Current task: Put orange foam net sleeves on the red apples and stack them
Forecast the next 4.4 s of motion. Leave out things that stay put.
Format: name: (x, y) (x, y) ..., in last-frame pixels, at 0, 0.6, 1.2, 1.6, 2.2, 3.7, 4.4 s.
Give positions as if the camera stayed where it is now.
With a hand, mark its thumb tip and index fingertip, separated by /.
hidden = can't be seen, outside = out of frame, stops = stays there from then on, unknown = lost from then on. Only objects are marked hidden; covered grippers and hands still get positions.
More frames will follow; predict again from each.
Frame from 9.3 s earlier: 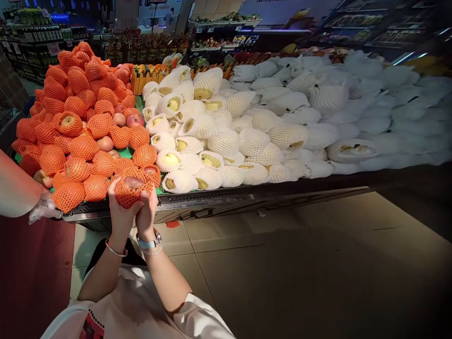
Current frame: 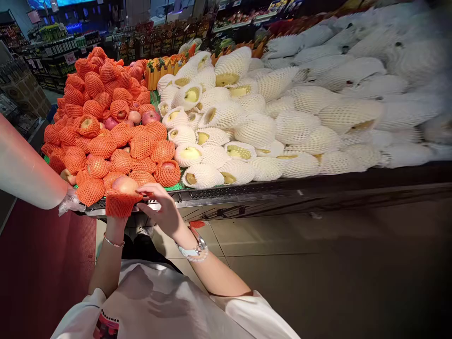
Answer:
red apple: (125, 187) (130, 194) (127, 199) (128, 203) (140, 206) (133, 206) (149, 210)
orange foam net sleeve: (122, 202) (127, 206) (126, 203) (128, 206) (138, 208) (133, 207) (149, 212)
left hand: (114, 184)/(131, 190) (123, 192)/(130, 195) (124, 195)/(124, 190) (132, 200)/(135, 197) (147, 221)/(145, 209) (130, 215)/(120, 194) (165, 238)/(138, 197)
right hand: (138, 202)/(136, 192) (142, 199)/(143, 203) (135, 201)/(134, 186) (144, 200)/(136, 196) (149, 207)/(154, 192) (155, 210)/(151, 192) (160, 211)/(154, 200)

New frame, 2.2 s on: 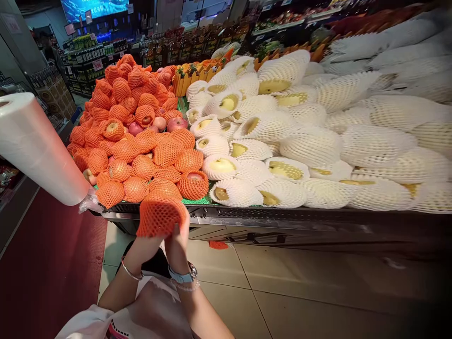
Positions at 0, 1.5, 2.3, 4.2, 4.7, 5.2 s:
red apple: (162, 216) (157, 216) (173, 222) (104, 137) (102, 142) (102, 146)
orange foam net sleeve: (161, 218) (157, 217) (173, 224) (104, 137) (102, 142) (102, 146)
left hand: (169, 234)/(167, 220) (152, 224)/(141, 200) (189, 255)/(160, 206) (113, 142)/(99, 136) (108, 141)/(95, 137) (131, 182)/(131, 170)
right hand: (171, 218)/(177, 203) (179, 222)/(174, 203) (184, 224)/(177, 211) unknown

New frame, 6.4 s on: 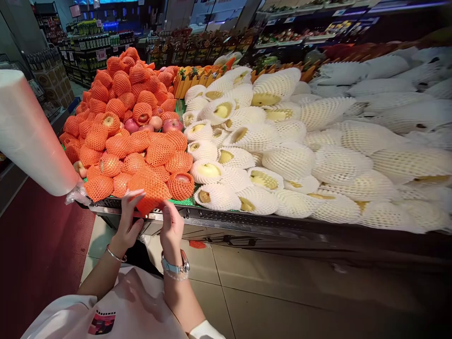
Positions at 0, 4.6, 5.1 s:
orange foam net sleeve: (149, 193) (168, 207) hidden
right hand: (163, 205)/(153, 203) (171, 193)/(154, 188) unknown

